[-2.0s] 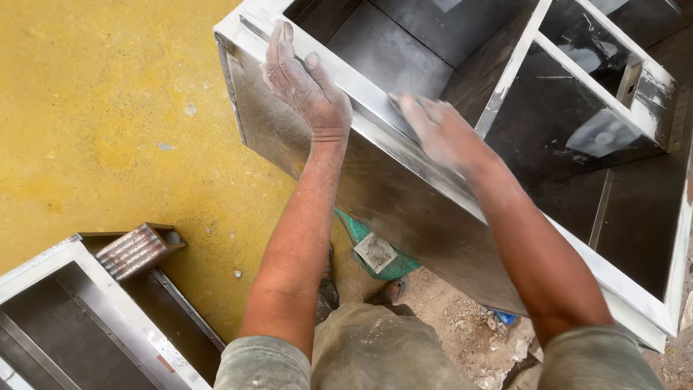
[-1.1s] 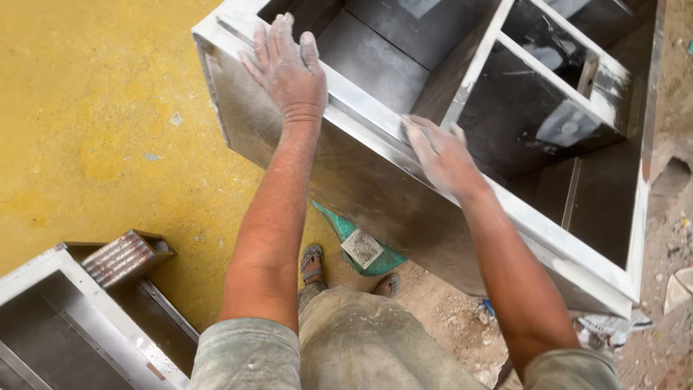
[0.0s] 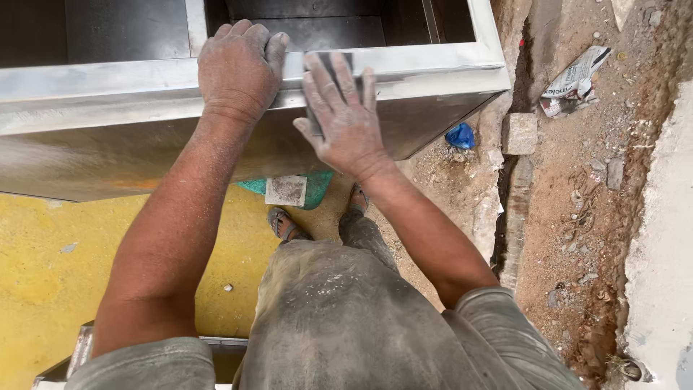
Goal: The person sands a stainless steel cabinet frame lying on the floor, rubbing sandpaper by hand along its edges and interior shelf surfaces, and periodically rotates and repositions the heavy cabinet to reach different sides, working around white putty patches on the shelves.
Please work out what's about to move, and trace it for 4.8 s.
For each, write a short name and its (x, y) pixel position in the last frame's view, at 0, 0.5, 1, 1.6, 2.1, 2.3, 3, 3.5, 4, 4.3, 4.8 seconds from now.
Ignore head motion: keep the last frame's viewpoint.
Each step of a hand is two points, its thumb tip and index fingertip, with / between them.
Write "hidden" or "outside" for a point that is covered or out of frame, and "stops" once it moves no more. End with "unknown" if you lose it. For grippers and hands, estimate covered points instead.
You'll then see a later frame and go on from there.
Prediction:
dark grey sandpaper piece: (328, 89) (407, 81) (449, 49) outside (516, 7) (482, 25) hidden hidden hidden hidden (260, 80)
left hand: (289, 36)/(270, 47) (299, 42)/(284, 58) (304, 67)/(287, 88) (293, 48)/(280, 64) (556, 20)/outside (502, 38)/(464, 7) (433, 79)/(404, 45) (328, 65)/(291, 54) (405, 68)/(360, 37) (303, 53)/(257, 48) (286, 64)/(244, 84)
right hand: (342, 115)/(354, 71) (395, 103)/(405, 60) (446, 41)/(419, 26) (451, 18)/outside outside outside/(461, 10) outside outside outside outside outside

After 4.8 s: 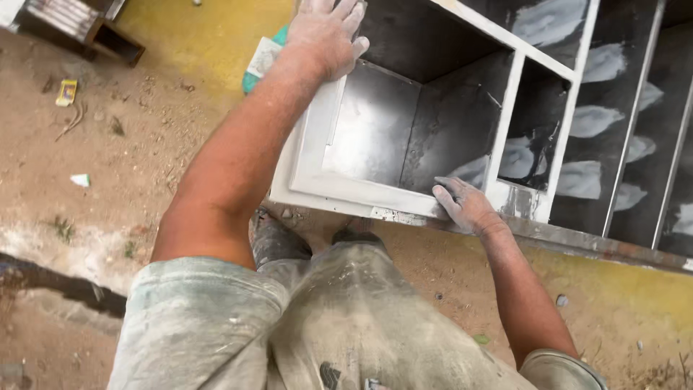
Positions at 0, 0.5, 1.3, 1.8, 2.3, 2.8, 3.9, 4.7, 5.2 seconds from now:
dark grey sandpaper piece: (355, 24) (443, 211) (432, 193) (327, 174) (359, 192) (446, 213) hidden hidden (397, 197)
left hand: (362, 51)/(356, 12) (439, 229)/(433, 191) (461, 197)/(436, 172) (375, 184)/(345, 158) (394, 182)/(361, 161) (407, 188)/(382, 156) (413, 221)/(385, 201) (386, 191)/(351, 173) (415, 189)/(380, 172)
right hand: (432, 193)/(435, 180) (471, 167)/(448, 154) outside outside (469, 179)/(449, 162) (482, 181)/(455, 158) (482, 174)/(442, 158) (483, 188)/(452, 158) (472, 180)/(446, 162)

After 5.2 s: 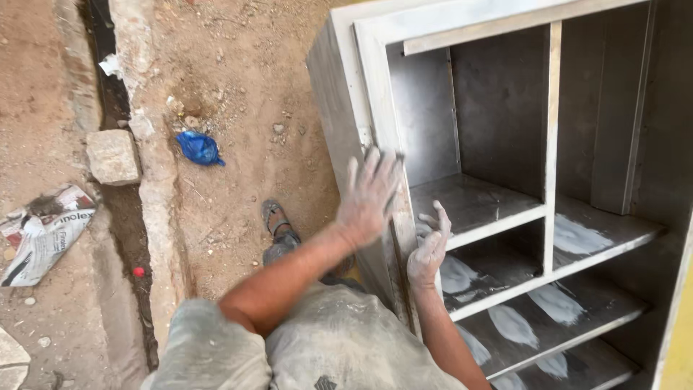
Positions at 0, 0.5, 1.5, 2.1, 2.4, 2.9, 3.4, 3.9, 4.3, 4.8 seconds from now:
dark grey sandpaper piece: (388, 167) (371, 138) (374, 154) (349, 23) (349, 63) (357, 82) (376, 176) (356, 97) (350, 54) (437, 44)
left hand: (404, 179)/(402, 138) (394, 138)/(369, 99) (399, 147)/(362, 109) (374, 58)/(338, 27) (375, 79)/(344, 41) (386, 91)/(349, 51) (392, 154)/(366, 115) (377, 103)/(348, 65) (371, 72)/(349, 26) (431, 68)/(452, 31)
right hand: (439, 224)/(437, 198) (420, 230)/(428, 201) (418, 233)/(424, 203) (415, 236)/(421, 204) (411, 234)/(416, 204) (413, 236)/(422, 204) (411, 240)/(420, 208) (408, 220)/(417, 193) (419, 186)/(426, 162) (406, 183)/(445, 176)

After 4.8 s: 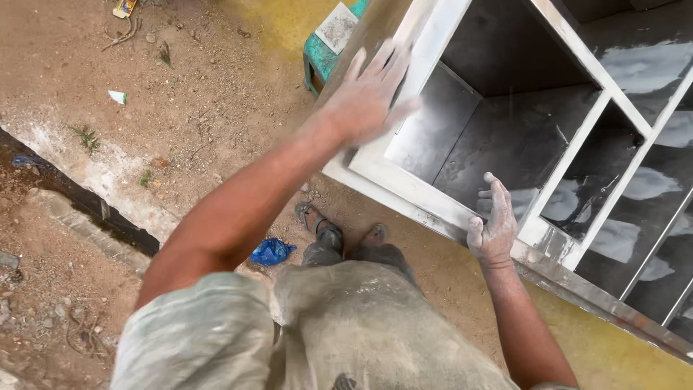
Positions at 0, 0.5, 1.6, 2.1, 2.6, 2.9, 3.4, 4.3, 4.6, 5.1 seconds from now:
dark grey sandpaper piece: (396, 78) (345, 171) (397, 84) (352, 172) (359, 156) (349, 171) (369, 130) (357, 150) (354, 156) (388, 100)
left hand: (412, 107)/(397, 51) (376, 185)/(358, 117) (404, 152)/(385, 72) (380, 206)/(363, 124) (389, 200)/(360, 123) (388, 202)/(355, 119) (393, 188)/(369, 111) unknown
right hand: (471, 209)/(496, 170) (424, 194)/(445, 157) (428, 182)/(459, 148) (403, 173)/(426, 130) (412, 172)/(445, 127) (418, 181)/(451, 130) (419, 182)/(454, 133) (422, 181)/(468, 155) (428, 162)/(475, 135) (409, 137)/(469, 111)

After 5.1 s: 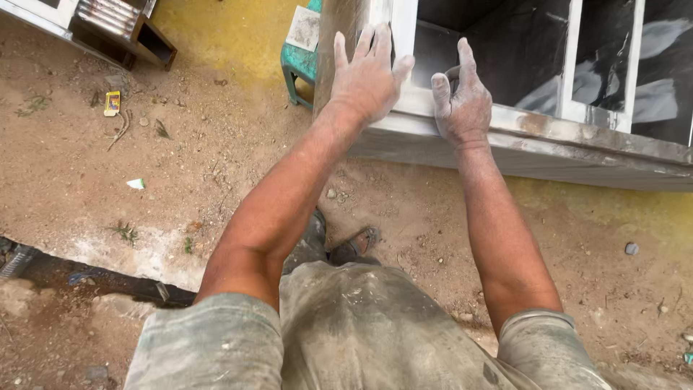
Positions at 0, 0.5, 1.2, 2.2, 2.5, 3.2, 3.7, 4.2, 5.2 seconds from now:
dark grey sandpaper piece: (383, 46) (391, 13) outside outside outside outside outside outside hidden
left hand: (404, 92)/(395, 65) (392, 167)/(381, 131) (420, 1)/outside outside outside outside outside outside outside
right hand: (423, 54)/(465, 10) (422, 63)/(466, 17) (441, 80)/(483, 40) (445, 50)/(483, 40) (401, 4)/outside outside outside outside outside

